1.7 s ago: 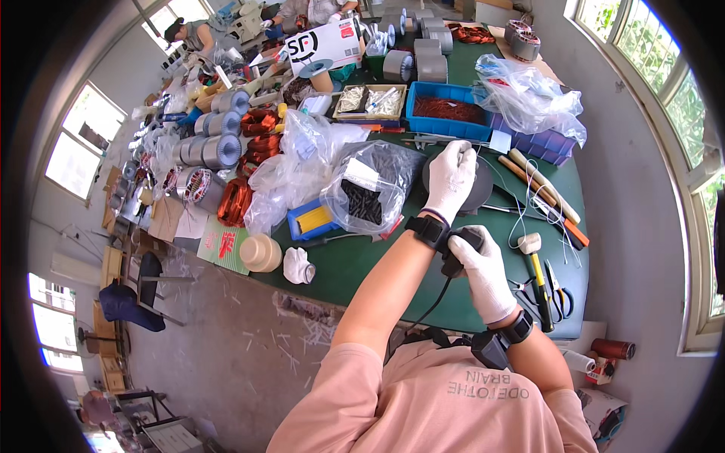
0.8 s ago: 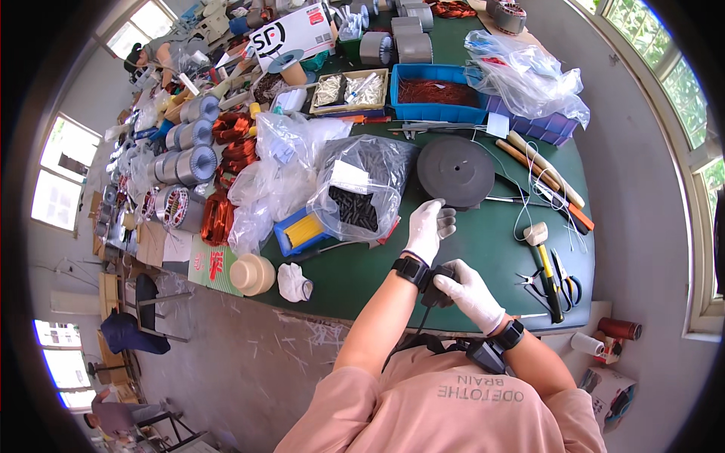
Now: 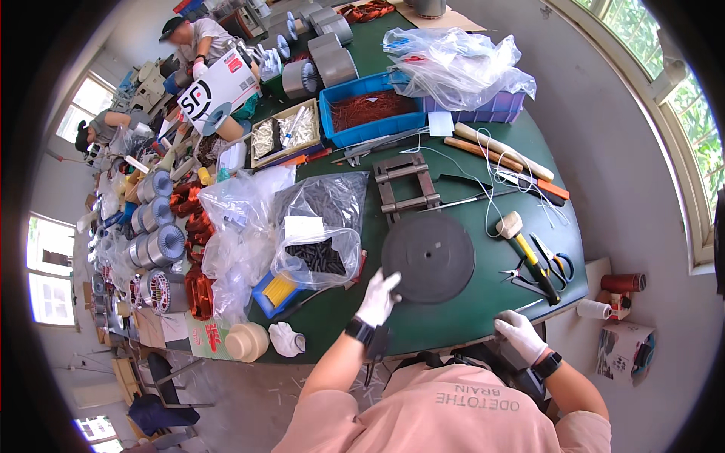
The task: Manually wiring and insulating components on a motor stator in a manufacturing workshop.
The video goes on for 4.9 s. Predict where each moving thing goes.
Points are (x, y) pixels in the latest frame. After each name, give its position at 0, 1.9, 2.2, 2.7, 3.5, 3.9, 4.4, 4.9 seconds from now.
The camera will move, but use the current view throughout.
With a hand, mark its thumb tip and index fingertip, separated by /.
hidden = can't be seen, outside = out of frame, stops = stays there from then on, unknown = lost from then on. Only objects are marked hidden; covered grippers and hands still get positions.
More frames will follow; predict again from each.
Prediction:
wound motor stator with lead wires: (167, 291) (167, 291) (167, 291) (167, 291) (167, 291) (167, 291) (167, 291) (182, 287)
dark round turntable disc: (428, 256) (420, 284) stops
left hand: (398, 275)/(397, 262) (399, 332)/(398, 327) (311, 347)/(310, 342) (266, 361)/(267, 357) (257, 381)/(258, 377) (250, 392)/(255, 390) (212, 344)/(218, 338) (209, 307)/(212, 306)
right hand: (496, 322)/(492, 322) (479, 304)/(477, 299) (400, 343)/(401, 332) (341, 353)/(344, 344) (283, 378)/(286, 363) (264, 384)/(271, 380) (193, 326)/(199, 322) (180, 271)/(183, 264)

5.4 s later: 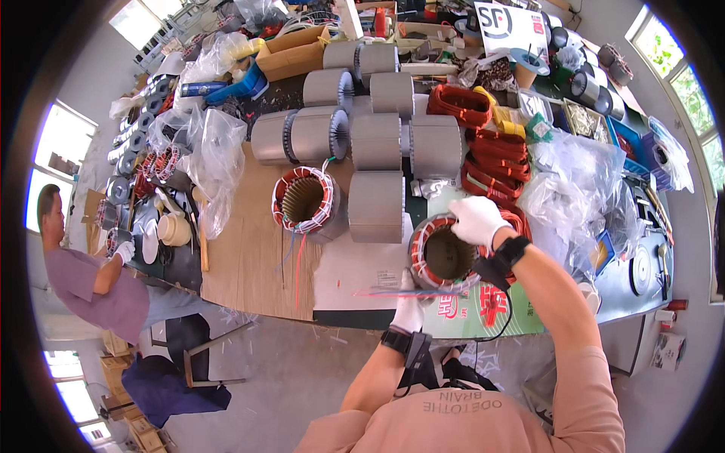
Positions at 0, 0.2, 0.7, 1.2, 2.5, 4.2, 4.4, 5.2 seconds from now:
wound motor stator with lead wires: (445, 255) (436, 289) (432, 294) (423, 297) (562, 408) (641, 269) (645, 268) (653, 272)
left hand: (403, 270)/(423, 266) (391, 295)/(410, 291) (372, 302)/(375, 310) (400, 259)/(412, 264) (553, 379)/(549, 381) (618, 256)/(618, 252) (622, 259)/(622, 253) (482, 324)/(471, 325)
right hand: (457, 224)/(455, 218) (453, 263)/(458, 256) (472, 301)/(459, 308) (460, 287)/(447, 285) (571, 400)/(568, 397) (635, 294)/(634, 280) (638, 289)/(634, 282) (640, 288)/(632, 286)

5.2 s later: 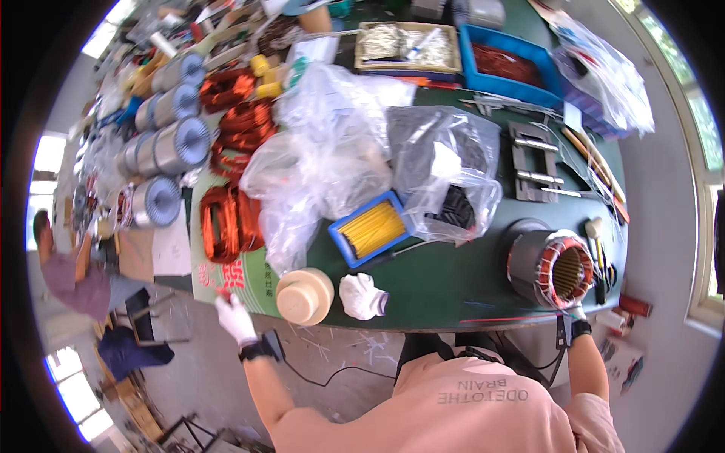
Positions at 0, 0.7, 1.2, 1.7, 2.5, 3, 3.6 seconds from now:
stool with plaid cushion: hidden hidden (469, 403) (474, 398) (470, 400) (458, 363) (457, 346)
left hand: (235, 295)/(230, 294) (444, 296)/(441, 287) (471, 372)/(469, 373) (482, 381)/(478, 381) (487, 377)/(486, 375) (485, 330)/(481, 322) (500, 324)/(501, 318)
right hand: (557, 280)/(546, 273) (549, 279)/(543, 278) (551, 288)/(560, 291) (567, 294)/(576, 294) (563, 293)/(571, 295) (553, 292)/(560, 288) (533, 297)/(541, 300)

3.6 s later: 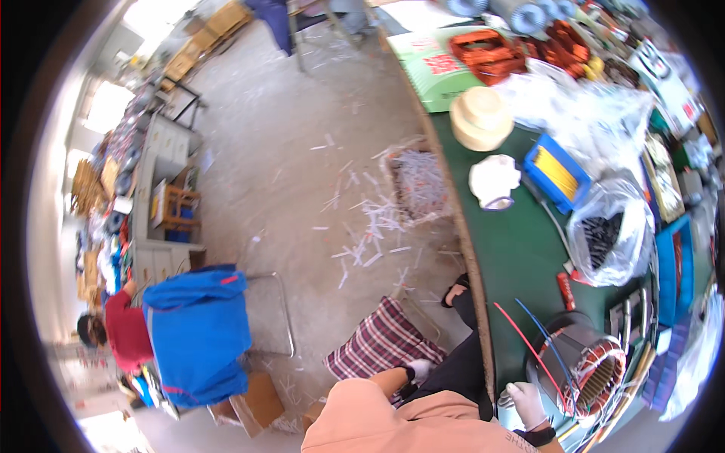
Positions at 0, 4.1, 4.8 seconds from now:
stool with plaid cushion: (383, 343) hidden (459, 385)
left hand: (427, 377)/(433, 376) (337, 179)/(337, 171) (303, 24)/(302, 26)

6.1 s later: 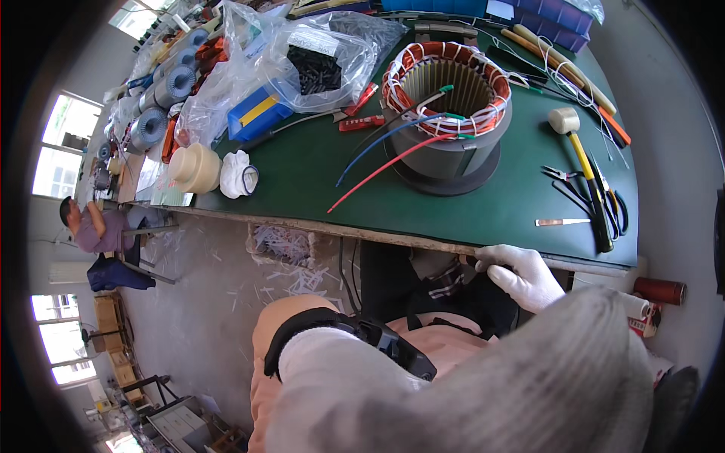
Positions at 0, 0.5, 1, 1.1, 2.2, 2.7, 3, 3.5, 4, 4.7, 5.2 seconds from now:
wound motor stator with lead wires: (446, 110) (446, 110) (456, 114) (457, 113) (476, 102) (471, 106) (463, 104) (465, 107) (465, 111) (462, 103) (463, 105)
left hand: (519, 323)/(530, 331) (439, 231)/(425, 193) (455, 204)/(399, 152) (456, 218)/(415, 167) (474, 121)/(477, 109) (462, 101)/(457, 98) (443, 159)/(453, 143) (482, 192)/(493, 175) (488, 221)/(505, 205) (518, 117)/(519, 87) (423, 121)/(437, 95)
right hand: (496, 269)/(484, 255) (511, 199)/(515, 173) (499, 147)/(514, 118) (507, 155)/(521, 125) (492, 194)/(509, 183) (472, 179)/(465, 149) (471, 178)/(469, 150) (446, 313)/(436, 300) (424, 290)/(417, 271) (499, 144)/(513, 133) (463, 190)/(461, 161)

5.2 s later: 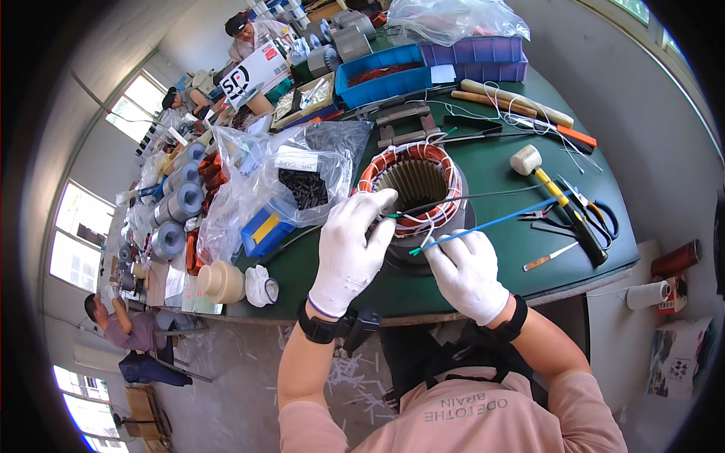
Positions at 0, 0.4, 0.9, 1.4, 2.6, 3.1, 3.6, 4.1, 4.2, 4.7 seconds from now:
black-handled scissors: (592, 211) (592, 211) (592, 211) (592, 211) (592, 211) (592, 211) (591, 207) (601, 209) (614, 202) (522, 223)
left hand: (386, 222)/(391, 197) (394, 228)/(392, 212) (388, 232)/(388, 219) (382, 228)/(381, 215) (393, 226)/(390, 216) (409, 239)/(409, 229) (418, 234)/(417, 219) (445, 231)/(442, 215) (447, 230)/(446, 214) (457, 233)/(456, 216)
right hand: (438, 264)/(427, 243) (436, 291)/(434, 266) (414, 278)/(418, 241) (410, 282)/(411, 245) (415, 245)/(411, 222) (427, 241)/(422, 221) (599, 219)/(599, 199) (608, 222)/(606, 210) (611, 214)/(611, 205) (543, 239)/(526, 208)

